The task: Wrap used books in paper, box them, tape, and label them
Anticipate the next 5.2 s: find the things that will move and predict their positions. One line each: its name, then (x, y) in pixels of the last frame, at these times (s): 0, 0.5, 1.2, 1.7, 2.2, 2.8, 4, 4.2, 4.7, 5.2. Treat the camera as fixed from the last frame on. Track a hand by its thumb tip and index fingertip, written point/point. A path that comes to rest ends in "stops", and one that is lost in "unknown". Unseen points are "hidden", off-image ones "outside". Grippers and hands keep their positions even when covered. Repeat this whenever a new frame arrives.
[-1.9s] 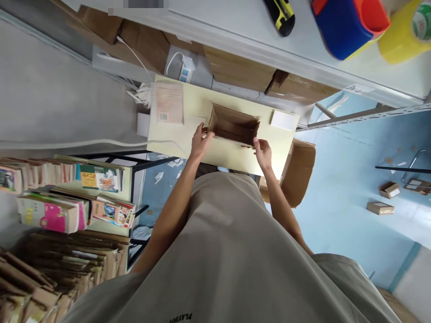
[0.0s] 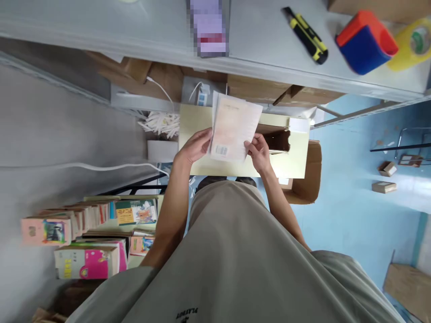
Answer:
small cardboard box: (273, 139) (261, 140) (262, 140) (267, 139) (259, 145) stops
paper-wrapped book: (234, 127) (287, 110) (270, 141) (258, 141) (258, 141) (258, 141) hidden hidden hidden hidden
blue and orange tape dispenser: (366, 43) (366, 43) (366, 43) (366, 43) (366, 43) (366, 43) (366, 43) (357, 46) (341, 62) (276, 139)
left hand: (213, 129)/(218, 133) (276, 116)/(271, 113) (258, 143)/(263, 141) (243, 142)/(243, 135) (243, 148)/(244, 144) unknown
right hand: (245, 141)/(248, 140) (287, 138)/(282, 132) (282, 141)/(280, 131) (297, 138)/(292, 135) (273, 144)/(275, 142) (278, 148)/(282, 138) (295, 129)/(290, 128) (350, 71)/(355, 57) (344, 75)/(342, 76) (280, 148)/(275, 145)

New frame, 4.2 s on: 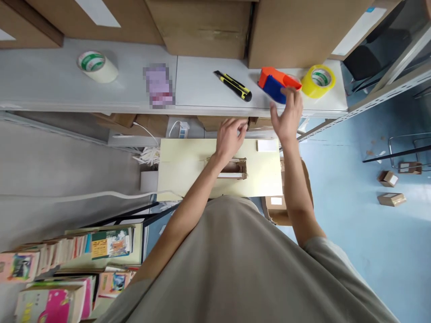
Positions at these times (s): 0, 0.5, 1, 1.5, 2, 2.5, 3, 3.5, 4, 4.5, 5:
blue and orange tape dispenser: (277, 85) (272, 96) (227, 161) (206, 167) (201, 176) (204, 184) (200, 182) (206, 184) (213, 183) (210, 168) (215, 164)
left hand: (244, 127)/(247, 125) (249, 137)/(251, 131) (219, 175)/(218, 174) (203, 178)/(201, 173) (170, 172)/(178, 162) (179, 176)/(186, 178) (185, 179)/(188, 179) (186, 181)/(192, 180) (193, 175)/(198, 178) (211, 163)/(209, 168) (217, 165)/(216, 167)
right hand: (270, 103)/(275, 94) (268, 106)/(273, 106) (224, 169)/(228, 166) (202, 176)/(215, 172) (192, 189)/(208, 179) (198, 194)/(210, 183) (192, 188)/(208, 183) (199, 189)/(212, 182) (197, 188)/(222, 185) (195, 172)/(215, 172) (202, 169)/(220, 167)

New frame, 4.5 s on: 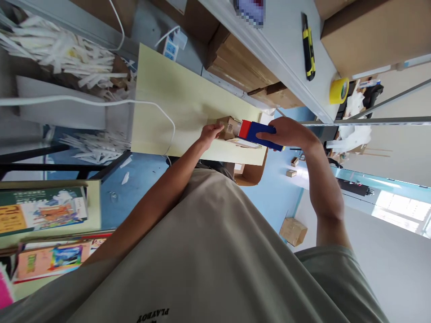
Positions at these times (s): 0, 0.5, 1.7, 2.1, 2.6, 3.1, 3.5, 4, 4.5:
small cardboard box: (236, 130) (235, 130) (237, 136) (242, 138) (244, 138) (238, 137) (235, 137) (235, 138) (276, 143)
blue and orange tape dispenser: (260, 135) (257, 131) (262, 140) (265, 139) (259, 139) (281, 144) (273, 146) (260, 146) (302, 119)
left hand: (229, 124)/(222, 128) (227, 126)/(224, 128) (238, 139)/(236, 134) (232, 144)/(230, 134) (232, 132)/(227, 130) (224, 130)/(221, 130) (221, 131)/(218, 129) (221, 131)/(215, 127) (299, 121)/(302, 115)
right hand: (252, 135)/(268, 142) (250, 133)/(264, 136) (254, 143)/(267, 144) (259, 142)/(267, 140) (254, 141)/(257, 137) (275, 146)/(278, 146) (269, 148)/(272, 148) (260, 148)/(260, 148) (298, 126)/(298, 123)

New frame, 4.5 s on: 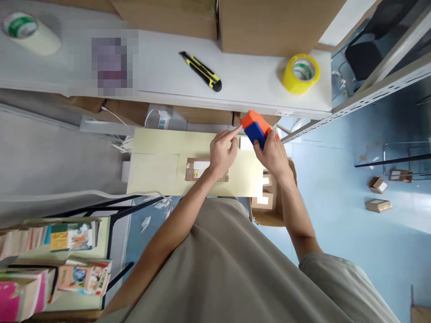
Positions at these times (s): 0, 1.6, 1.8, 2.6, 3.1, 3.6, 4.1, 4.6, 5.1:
small cardboard box: (204, 170) (209, 170) (209, 170) (209, 155) stops
blue and orange tape dispenser: (257, 129) (256, 84) stops
white label with yellow corner: hidden hidden hidden (249, 143) (249, 143) (250, 143) (253, 141) (268, 142) (277, 156)
left hand: (234, 135)/(241, 127) (191, 167)/(193, 170) (190, 167)/(190, 167) (206, 160)/(204, 147) (240, 151)/(240, 147) (241, 147)/(240, 145) (252, 147)/(254, 147) (257, 156)/(260, 143) (256, 160)/(257, 149)

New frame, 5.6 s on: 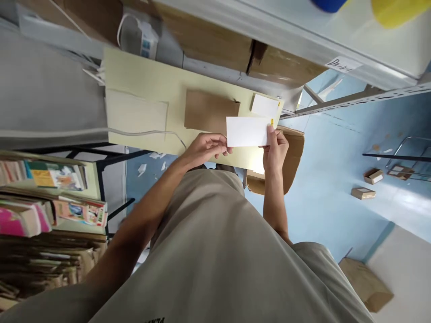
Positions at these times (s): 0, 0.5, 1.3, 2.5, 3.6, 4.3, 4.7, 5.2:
white label with yellow corner: (249, 131) (196, 129) (82, 126) outside (36, 116) (171, 130) (197, 125) (207, 132)
left hand: (229, 148)/(226, 151) (183, 145)/(180, 146) (87, 131)/(88, 135) (77, 116)/(85, 124) unknown
right hand: (271, 123)/(266, 141) (220, 114)/(227, 133) (107, 123)/(135, 137) (4, 113)/(49, 126) (65, 125)/(95, 136) (164, 145)/(172, 147) (191, 150)/(197, 144) (232, 129)/(232, 131)

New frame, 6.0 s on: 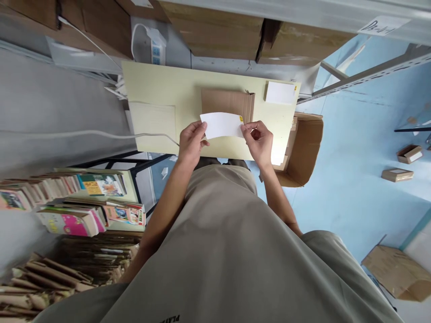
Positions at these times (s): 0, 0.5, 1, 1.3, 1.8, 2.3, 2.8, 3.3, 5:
small cardboard box: (228, 108) (228, 108) (228, 108) (228, 108) (228, 108) (228, 108) (228, 108) (228, 108) (243, 171)
white label with yellow corner: (222, 125) (225, 112) (227, 113) (228, 113) (228, 114) (227, 113) (228, 113) (225, 113) (246, 160)
left hand: (208, 119)/(204, 126) (213, 102)/(208, 108) (212, 107)/(210, 110) (214, 105)/(211, 110) (213, 107)/(211, 110) (214, 108)/(211, 111) (215, 109)/(210, 112) (214, 114)/(210, 112) (224, 159)/(224, 165)
right hand: (241, 123)/(242, 131) (241, 111)/(240, 116) (243, 112)/(242, 116) (244, 114)/(244, 116) (233, 116)/(234, 118) (219, 116)/(223, 119) (214, 112)/(218, 118) (213, 98)/(222, 110) (259, 178)/(264, 167)

